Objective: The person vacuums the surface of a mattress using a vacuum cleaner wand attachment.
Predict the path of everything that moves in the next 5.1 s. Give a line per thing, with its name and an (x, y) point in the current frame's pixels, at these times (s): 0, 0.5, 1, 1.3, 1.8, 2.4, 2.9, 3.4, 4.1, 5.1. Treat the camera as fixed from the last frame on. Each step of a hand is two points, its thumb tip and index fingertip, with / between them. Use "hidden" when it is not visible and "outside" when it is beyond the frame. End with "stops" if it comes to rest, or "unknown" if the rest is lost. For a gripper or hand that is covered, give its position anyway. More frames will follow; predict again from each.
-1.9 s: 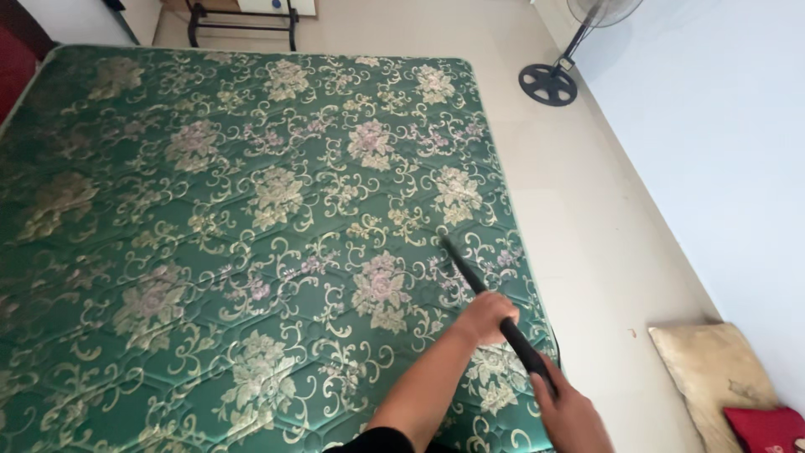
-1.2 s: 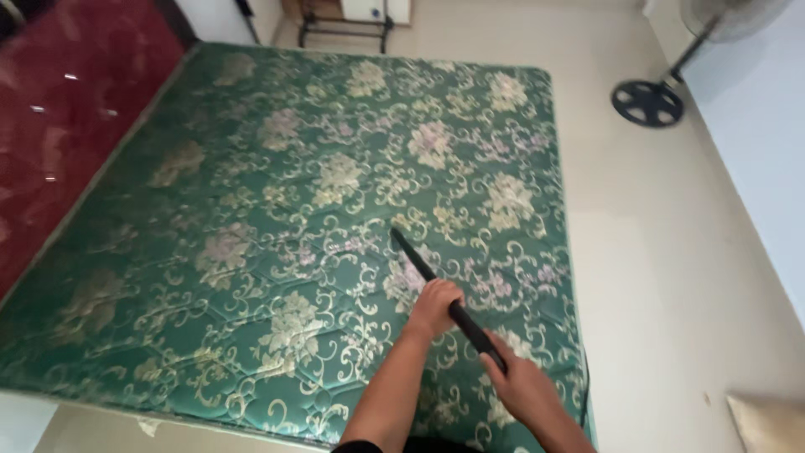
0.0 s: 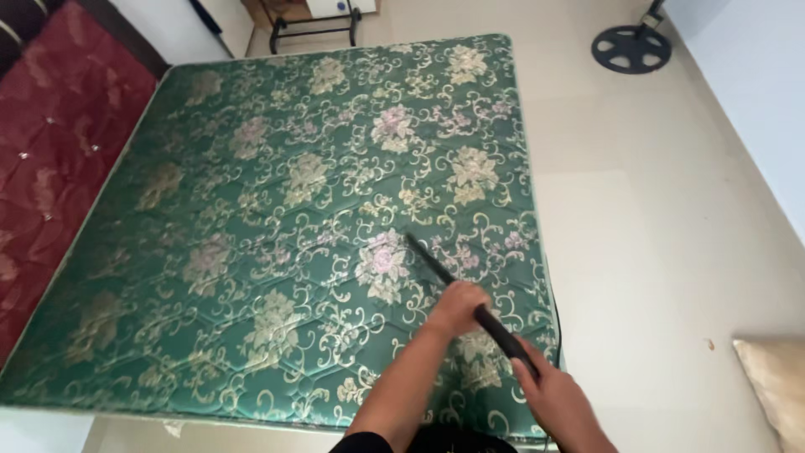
black vacuum cleaner wand: (473, 306) (393, 304) (471, 322) (476, 340) (374, 337) (380, 342) (388, 330) (453, 316) (461, 243) (415, 229)
left hand: (486, 324)/(484, 319) (409, 308)/(404, 304) (484, 328)/(482, 327) (487, 356)/(484, 351) (393, 340)/(391, 338) (401, 354)/(398, 348) (406, 339)/(407, 336) (468, 324)/(465, 323) (472, 253)/(470, 251) (421, 238)/(417, 234)
right hand: (519, 366)/(521, 341) (435, 346)/(435, 321) (508, 388)/(520, 367) (503, 412)/(519, 389) (388, 401)/(405, 372) (383, 412)/(405, 385) (399, 397)/(417, 374) (471, 376)/(489, 352) (484, 287)/(497, 272) (448, 250)/(451, 239)

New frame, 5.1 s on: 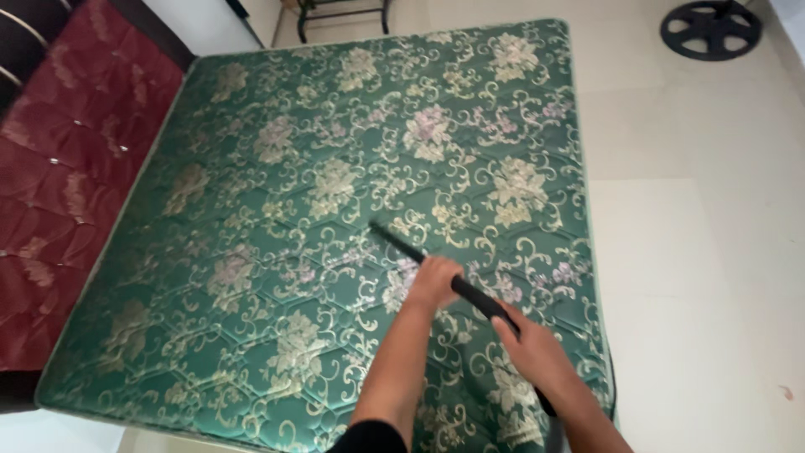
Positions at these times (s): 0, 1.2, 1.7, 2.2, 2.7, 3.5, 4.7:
black vacuum cleaner wand: (455, 282) (426, 375) (415, 426) outside outside outside outside
left hand: (461, 284)/(457, 281) (447, 369)/(439, 367) (442, 420)/(439, 420) outside outside outside outside
right hand: (496, 322)/(498, 303) (464, 452)/(473, 412) outside outside outside outside outside

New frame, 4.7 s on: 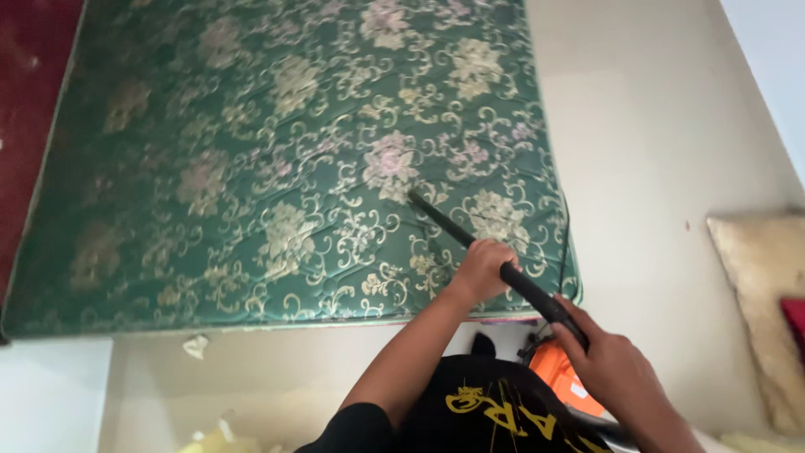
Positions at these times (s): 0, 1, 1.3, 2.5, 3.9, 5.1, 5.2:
black vacuum cleaner wand: (501, 267) (537, 231) (506, 239) (473, 193) (386, 160) (356, 141) (344, 150)
left hand: (515, 270)/(513, 269) (547, 240)/(544, 238) (512, 248)/(511, 245) (487, 205)/(484, 203) (405, 167)/(402, 164) (370, 154)/(367, 146) (357, 159)/(353, 150)
right hand: (557, 331)/(563, 299) (589, 291)/(592, 262) (572, 282)/(569, 259) (504, 240)/(517, 218) (402, 205)/(406, 227) (374, 165)/(387, 183) (375, 169)/(391, 194)

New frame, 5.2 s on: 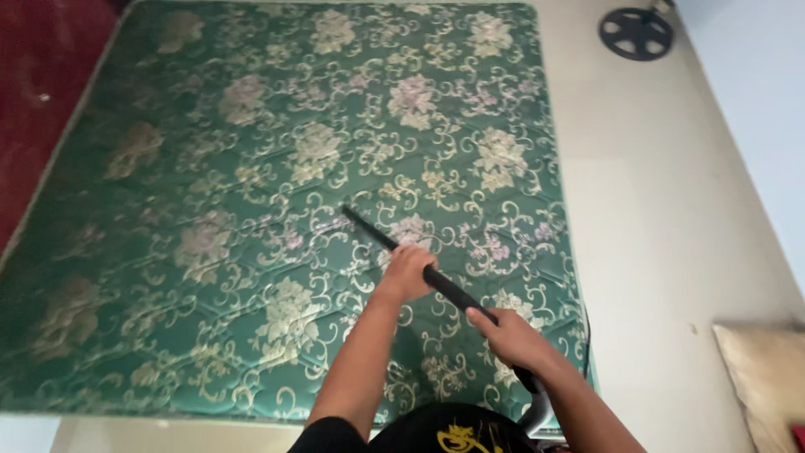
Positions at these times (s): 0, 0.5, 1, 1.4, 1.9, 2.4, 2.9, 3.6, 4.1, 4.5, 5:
black vacuum cleaner wand: (425, 272) (465, 264) (479, 270) (466, 281) (477, 290) (488, 333) (469, 359) (443, 414) outside outside outside
left hand: (432, 275)/(431, 268) (475, 266)/(469, 262) (491, 272)/(483, 269) (475, 289)/(472, 283) (485, 286)/(478, 286) (498, 341)/(494, 334) (486, 359)/(481, 358) (459, 414)/(452, 411) outside/(460, 452) outside outside
right hand: (469, 313)/(479, 336) (512, 311)/(518, 324) (528, 324)/(539, 333) (531, 321)/(548, 343) (539, 344)/(547, 350) (565, 381)/(585, 408) (520, 439)/outside outside outside outside outside

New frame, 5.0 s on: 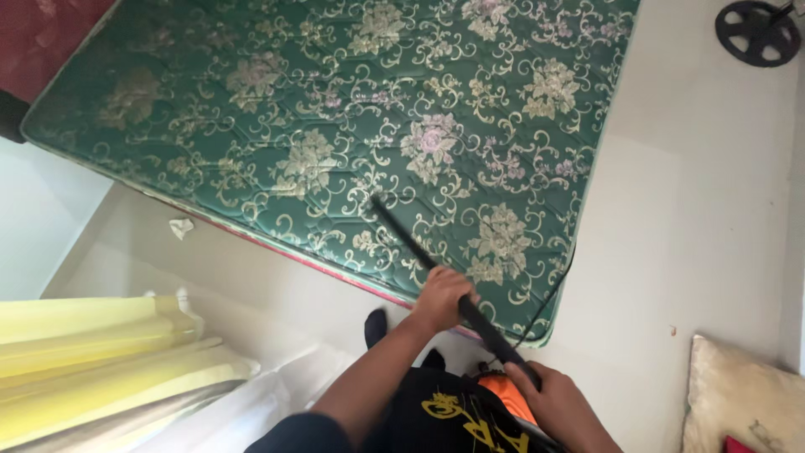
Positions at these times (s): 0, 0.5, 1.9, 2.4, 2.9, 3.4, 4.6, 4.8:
black vacuum cleaner wand: (458, 298) (478, 313) (540, 317) (552, 302) (545, 257) (531, 228) (493, 193) (504, 198)
left hand: (474, 300)/(466, 300) (485, 320)/(486, 317) (549, 327)/(548, 325) (559, 312)/(558, 311) (555, 271)/(552, 268) (534, 243)/(535, 240) (500, 207)/(501, 202) (508, 216)/(514, 208)
right hand: (513, 367)/(520, 377) (539, 377)/(546, 411) (585, 397)/(585, 435) (589, 385)/(571, 417) (563, 326)/(555, 349) (554, 293)/(546, 324) (494, 246)/(484, 275) (499, 250)/(483, 279)

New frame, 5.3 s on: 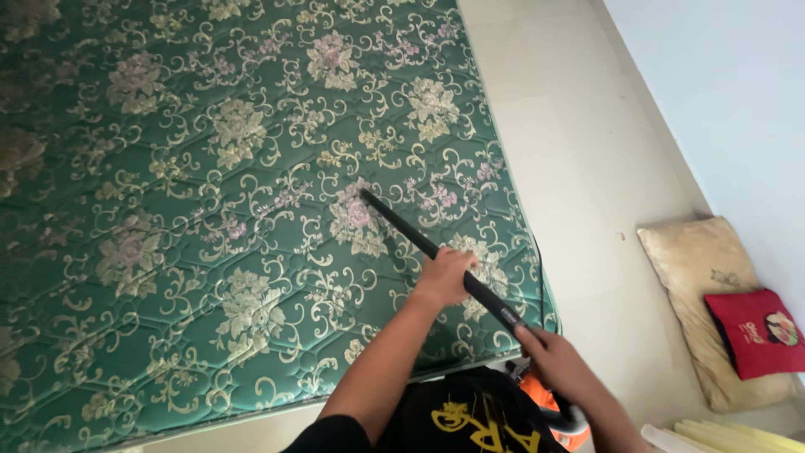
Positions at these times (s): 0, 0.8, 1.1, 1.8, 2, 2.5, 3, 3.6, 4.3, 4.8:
black vacuum cleaner wand: (462, 274) (556, 223) (510, 226) (582, 193) (549, 190) (523, 173) (560, 158) (494, 153) (509, 134) (558, 146)
left hand: (474, 287)/(477, 268) (560, 237)/(562, 231) (514, 241)/(514, 232) (581, 206)/(581, 201) (546, 205)/(545, 199) (523, 185)/(522, 176) (557, 171)/(556, 166) (492, 166)/(489, 158) (498, 154)/(499, 142) (550, 156)/(551, 151)
right hand: (519, 330)/(526, 359) (623, 269)/(614, 253) (589, 258)/(573, 241) (653, 234)/(640, 218) (619, 225)/(606, 207) (591, 204)/(580, 190) (626, 193)/(614, 178) (565, 170)/(553, 157) (575, 151)/(563, 139) (614, 178)/(607, 164)

